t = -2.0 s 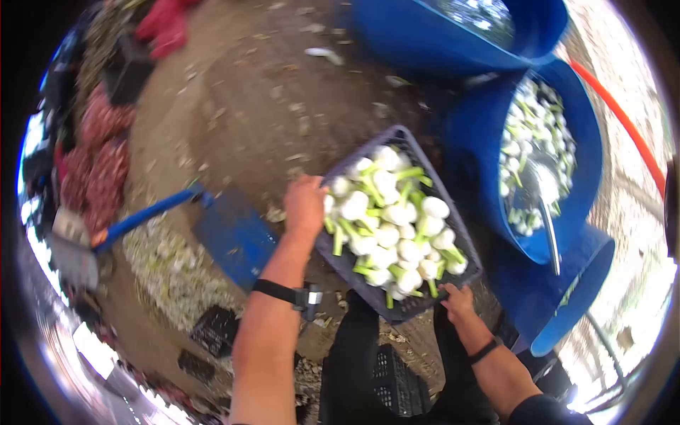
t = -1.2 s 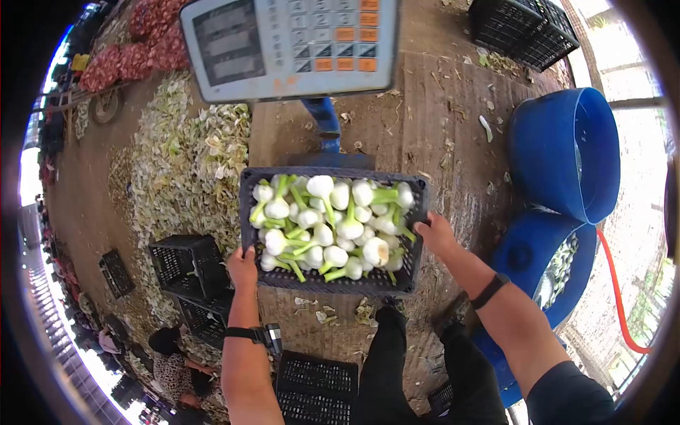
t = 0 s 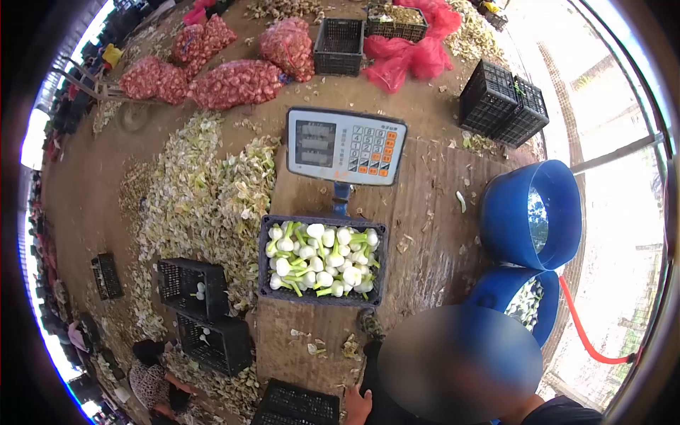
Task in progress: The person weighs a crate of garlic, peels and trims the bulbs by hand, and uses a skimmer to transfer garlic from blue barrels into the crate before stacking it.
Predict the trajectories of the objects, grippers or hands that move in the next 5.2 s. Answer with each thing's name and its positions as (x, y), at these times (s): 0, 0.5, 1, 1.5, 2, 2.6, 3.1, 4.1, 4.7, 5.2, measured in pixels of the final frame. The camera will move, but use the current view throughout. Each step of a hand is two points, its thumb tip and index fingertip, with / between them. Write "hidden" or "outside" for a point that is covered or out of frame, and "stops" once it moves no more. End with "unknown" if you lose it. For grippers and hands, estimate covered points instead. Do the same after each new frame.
metal skimmer: (490, 326) (490, 326) (508, 332) (495, 324) (501, 326) (492, 324) (495, 334) stops
garlic bulb with thin stalk: hidden hidden hidden hidden hidden hidden hidden (529, 299) (521, 350) (438, 344)
large garlic bulb with thick stalk: hidden hidden hidden hidden hidden hidden hidden (525, 309) (501, 327) (458, 352)
left hand: (369, 389)/(356, 383) (377, 393)/(372, 383) (410, 399)/(408, 390) (442, 396)/(440, 388) (436, 389)/(433, 381) (485, 333)/(483, 319) (509, 286)/(500, 283) (509, 287)/(503, 283) (529, 355)/(529, 331) (443, 341)/(441, 333)
right hand: (452, 372)/(455, 372) (469, 383)/(469, 380) (505, 373)/(507, 370) (498, 351)/(502, 346) (507, 352)/(508, 350) (498, 340)/(495, 346) (532, 289)/(535, 287) (530, 300)/(528, 297) (524, 338)/(517, 336) (459, 339)/(453, 339)

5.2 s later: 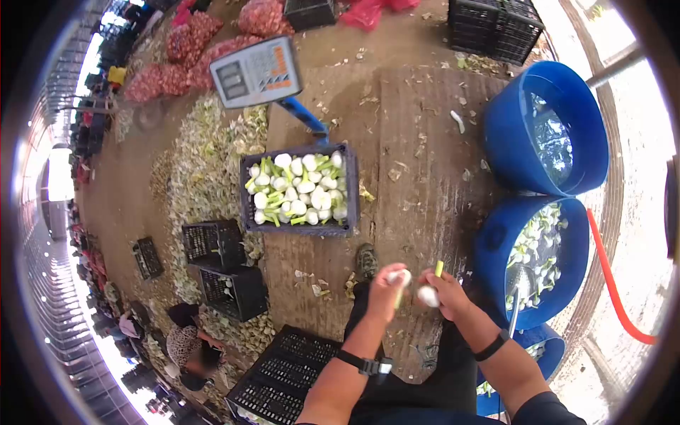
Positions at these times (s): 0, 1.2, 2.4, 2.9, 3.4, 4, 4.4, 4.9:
garlic bulb with thin stalk: (398, 279) (317, 191) hidden hidden hidden hidden hidden hidden
large garlic bulb with thick stalk: (428, 294) (337, 202) (377, 282) (401, 327) (390, 332) (323, 194) hidden hidden
left hand: (404, 276)/(403, 267) (311, 203)/(313, 193) (366, 272)/(381, 266) (386, 314)/(403, 307) (376, 320)/(393, 313) (309, 183)/(322, 184) (322, 233)/(326, 236) (330, 302)/(331, 301)
right hand: (427, 276)/(421, 276) (333, 202)/(342, 200) (392, 289)/(392, 280) (419, 329)/(417, 331) (406, 333)/(406, 328) (420, 342)/(418, 344) (423, 354)/(422, 356) (461, 375)/(463, 369)

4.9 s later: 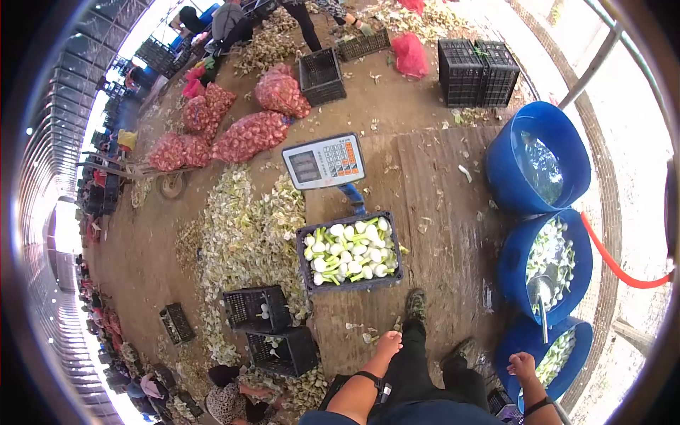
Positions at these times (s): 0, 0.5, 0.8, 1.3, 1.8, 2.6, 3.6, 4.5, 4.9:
pair of garlic bulbs: hidden hidden hidden hidden hidden hidden (540, 357) (550, 361) (434, 316)
garlic bulb with green stalk: hidden hidden hidden hidden hidden hidden hidden (568, 348) (457, 288)
garlic bulb with green stalk: hidden hidden hidden hidden hidden hidden hidden (546, 347) (441, 297)
left hand: (400, 333)/(399, 333) (412, 334)/(410, 332) (433, 343)/(431, 342) (556, 371)/(547, 368) (541, 363)/(527, 358) (539, 353)/(529, 355) (546, 352)/(541, 349) (554, 354)/(549, 348) (428, 310)/(428, 303)
right hand: (512, 359)/(512, 355) (511, 391)/(511, 387) (518, 403)/(517, 401) (544, 388)/(534, 390) (539, 373)/(528, 376) (539, 361)/(531, 360) (546, 357)/(542, 354) (558, 354)/(559, 345) (445, 303)/(445, 292)

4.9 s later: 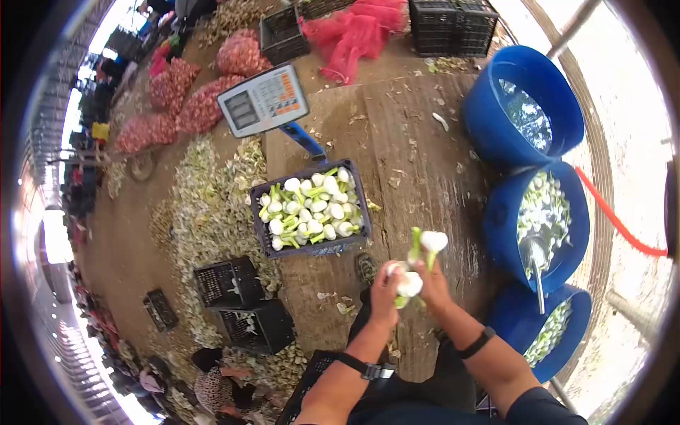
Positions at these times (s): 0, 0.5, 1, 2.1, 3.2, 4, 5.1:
pair of garlic bulbs: (405, 279) (299, 214) (282, 205) (290, 215) hidden hidden hidden
garlic bulb with green stalk: (433, 242) (343, 208) (372, 239) (325, 210) hidden hidden hidden
garlic bulb with green stalk: (415, 256) (350, 220) stops
left hand: (397, 271)/(397, 262) (295, 214)/(289, 212) (288, 210)/(277, 201) (291, 225)/(289, 222) (318, 307)/(319, 308) (371, 326)/(361, 320) (426, 345)/(416, 341)
right hand: (419, 262)/(419, 248) (339, 221)/(344, 217) (367, 253)/(371, 251) (315, 226)/(327, 222) (401, 297)/(405, 298) (537, 364)/(538, 364) (538, 342)/(540, 334)

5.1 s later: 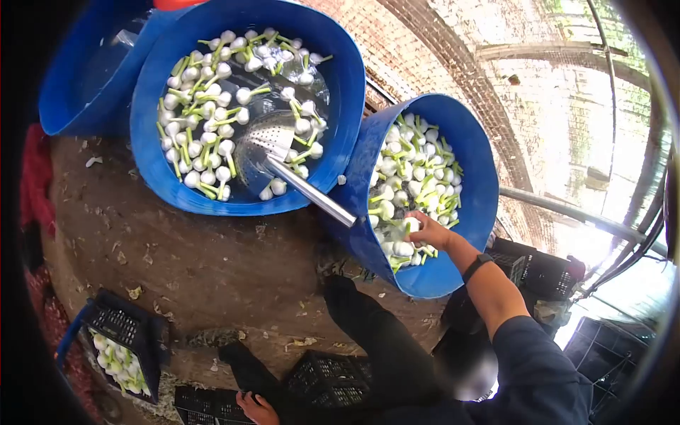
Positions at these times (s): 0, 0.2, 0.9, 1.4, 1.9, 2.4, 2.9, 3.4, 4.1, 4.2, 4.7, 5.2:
white garlic bulb: (410, 224) (425, 228) (133, 390) (125, 370) (125, 370) (125, 370) (125, 370) (125, 370) hidden hidden hidden hidden
garlic bulb with green stalk: hidden hidden (175, 413) (166, 403) (146, 384) (140, 379) (138, 389) (139, 390) hidden hidden hidden hidden
left hand: (257, 395)/(249, 394) (254, 402)/(245, 400) (154, 421)/(155, 415) (153, 414)/(153, 409) (144, 397)/(136, 395) (131, 389)/(132, 391) (134, 403)/(129, 402) outside outside outside outside outside
right hand: (408, 241)/(404, 220) (424, 244)/(422, 218) (133, 402)/(126, 390) (144, 391)/(134, 383) (157, 386)/(153, 375) (170, 391)/(171, 383) (170, 397)/(171, 388) (171, 419)/(173, 411) outside outside/(211, 423) (331, 406)/(333, 398) (351, 394)/(352, 389)

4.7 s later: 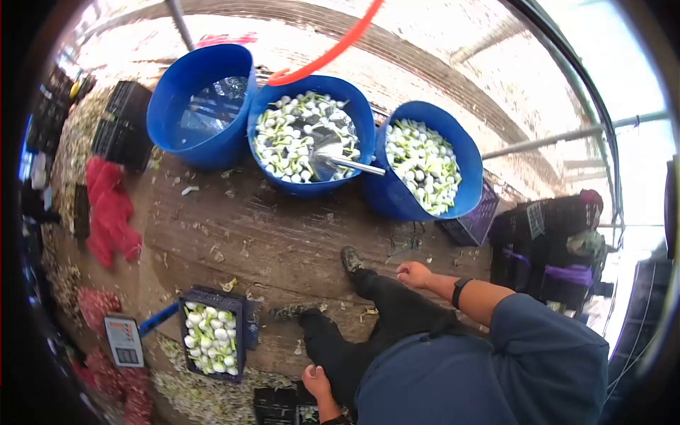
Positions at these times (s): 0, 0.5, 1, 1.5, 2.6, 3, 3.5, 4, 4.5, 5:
thin green string: (404, 244) (404, 244) (404, 244) (404, 244) (422, 253) (429, 257) (427, 235) (423, 211) (419, 186) (419, 174)
left hand: (319, 368)/(310, 366) (321, 331)/(315, 324) (349, 297)/(348, 288) (377, 262)/(371, 257) (366, 254)/(361, 249) (366, 259)/(361, 254) (367, 271)/(359, 267) (366, 266)/(358, 263) (360, 270)/(353, 267) (361, 286)/(352, 278)
right hand: (398, 276)/(397, 273) (413, 289)/(413, 286) (419, 274)/(419, 275) (411, 252)/(411, 252) (399, 248)/(399, 249) (432, 250)/(433, 251) (449, 176)/(447, 175) (416, 194)/(415, 195) (419, 185)/(418, 187) (422, 175)/(421, 177)

